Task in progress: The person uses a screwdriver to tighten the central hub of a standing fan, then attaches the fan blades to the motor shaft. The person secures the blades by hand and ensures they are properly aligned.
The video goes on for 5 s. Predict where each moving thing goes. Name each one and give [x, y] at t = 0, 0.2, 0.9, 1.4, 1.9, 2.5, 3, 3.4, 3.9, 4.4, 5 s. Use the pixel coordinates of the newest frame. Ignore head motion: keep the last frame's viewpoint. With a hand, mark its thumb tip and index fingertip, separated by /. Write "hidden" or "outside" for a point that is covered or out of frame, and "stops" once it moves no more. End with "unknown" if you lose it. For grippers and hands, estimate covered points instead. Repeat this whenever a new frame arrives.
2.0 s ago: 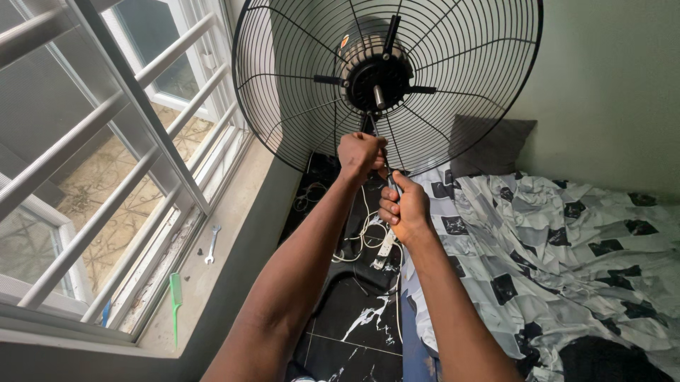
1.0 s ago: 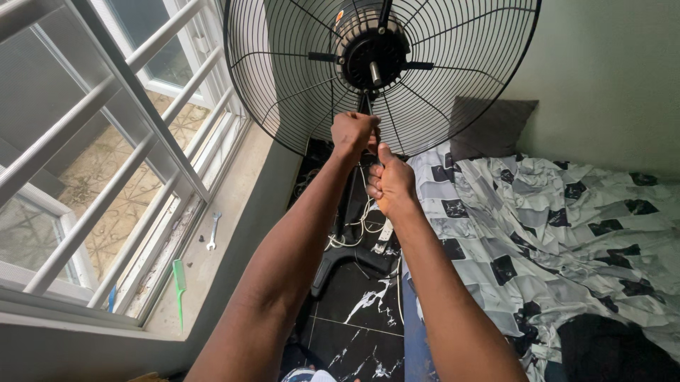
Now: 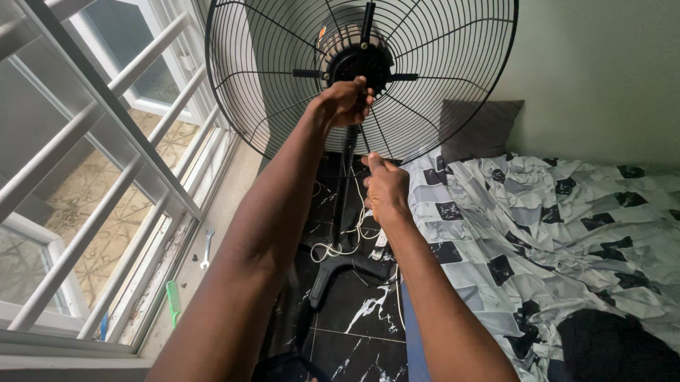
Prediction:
long black-handled screwdriver: [368, 146] [370, 147] [370, 149] [357, 151] [354, 158] [358, 164] [355, 160] [355, 154] [356, 157] [355, 154] [352, 149]
left hand: [361, 74]/[369, 95] [363, 75]/[371, 96] [360, 77]/[372, 99] [362, 143]/[363, 156] [356, 145]/[351, 158] [360, 152]/[354, 163] [336, 140]/[337, 147] [323, 141]/[325, 146] [346, 124]/[354, 123] stops
right hand: [373, 153]/[363, 161] [373, 152]/[364, 159] [368, 160]/[369, 179] [356, 162]/[360, 165] [359, 159]/[348, 169] [367, 165]/[358, 172] [366, 166]/[354, 168] [364, 163]/[352, 165] [365, 163]/[352, 165] [353, 160]/[351, 160] [352, 157]/[347, 160]

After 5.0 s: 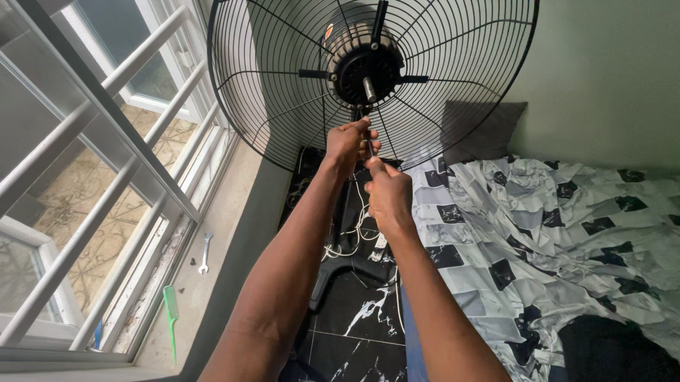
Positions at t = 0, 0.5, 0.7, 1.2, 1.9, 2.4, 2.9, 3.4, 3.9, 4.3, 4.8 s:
long black-handled screwdriver: [371, 153] [366, 159] [364, 158] [372, 151] [407, 121] [399, 123] [399, 123] [391, 110] [388, 102] [388, 105] [404, 108]
left hand: [365, 122]/[371, 125] [363, 122]/[367, 129] [363, 123]/[367, 127] [362, 117]/[367, 119] [364, 91]/[375, 105] [365, 93]/[372, 106] [366, 94]/[373, 109] [364, 95]/[374, 106] [362, 94]/[375, 111] [369, 96]/[379, 116] [363, 96]/[373, 113]
right hand: [373, 162]/[365, 165] [372, 156]/[369, 165] [365, 164]/[357, 162] [368, 159]/[365, 156] [407, 139]/[411, 121] [397, 136]/[402, 122] [398, 138]/[404, 124] [387, 121]/[392, 109] [388, 111]/[392, 99] [395, 139]/[397, 106] [403, 119]/[409, 97]

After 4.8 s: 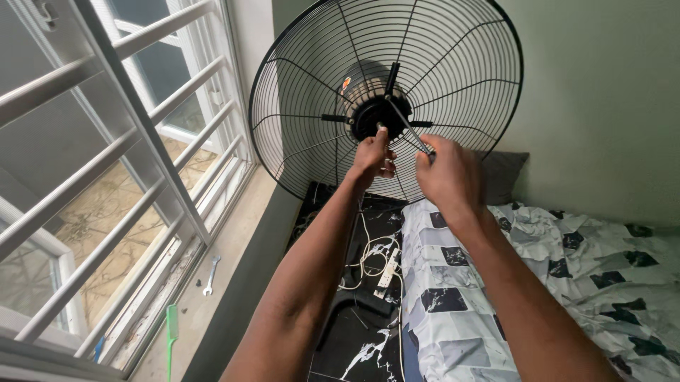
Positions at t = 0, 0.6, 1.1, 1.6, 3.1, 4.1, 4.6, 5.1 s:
long black-handled screwdriver: [418, 139] [352, 202] [331, 223] [319, 231] [248, 271] [223, 265] [216, 262] [223, 259]
small dark screw: [185, 310] [185, 310] [185, 310] [185, 310] [185, 310] [185, 310] [185, 310] [197, 281]
left hand: [380, 129]/[389, 145] [310, 143]/[321, 143] [244, 152]/[265, 153] [266, 176]/[283, 177] [203, 275]/[210, 272] [193, 294]/[194, 291] [189, 288]/[185, 277] [192, 276]/[188, 280]
right hand: [416, 149]/[422, 130] [374, 217]/[356, 215] [336, 248]/[340, 223] [331, 251]/[329, 233] [254, 281]/[249, 288] [219, 274]/[219, 272] [215, 274]/[215, 272] [219, 269]/[220, 268]

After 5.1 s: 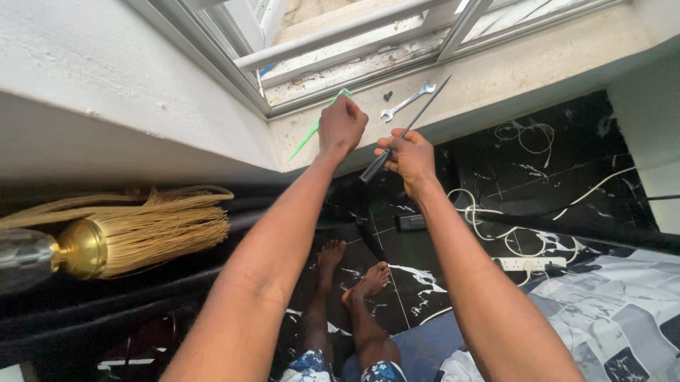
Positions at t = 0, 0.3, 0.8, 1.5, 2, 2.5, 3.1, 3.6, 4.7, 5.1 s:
long black-handled screwdriver: [406, 129] [413, 131] [459, 136] hidden hidden outside outside outside outside outside
small dark screw: [366, 131] [389, 137] [423, 137] hidden hidden hidden hidden outside outside outside
left hand: [361, 112]/[354, 112] [388, 125]/[387, 132] [425, 126]/[428, 132] outside outside outside outside outside outside outside
right hand: [392, 139]/[392, 133] [394, 137]/[400, 131] [431, 146]/[435, 135] outside outside outside outside outside outside outside

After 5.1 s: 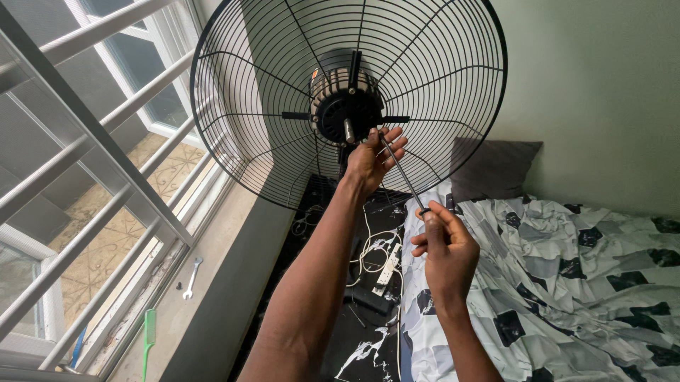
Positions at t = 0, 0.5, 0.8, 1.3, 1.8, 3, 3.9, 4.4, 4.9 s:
long black-handled screwdriver: [414, 194] [413, 197] [412, 199] [410, 199] [406, 201] [402, 200] [413, 200] stops
right hand: [430, 215]/[429, 204] [435, 217]/[424, 210] [433, 215]/[421, 211] [419, 220]/[416, 213] [411, 223]/[410, 215] [405, 222]/[409, 214] [419, 221]/[424, 214] stops

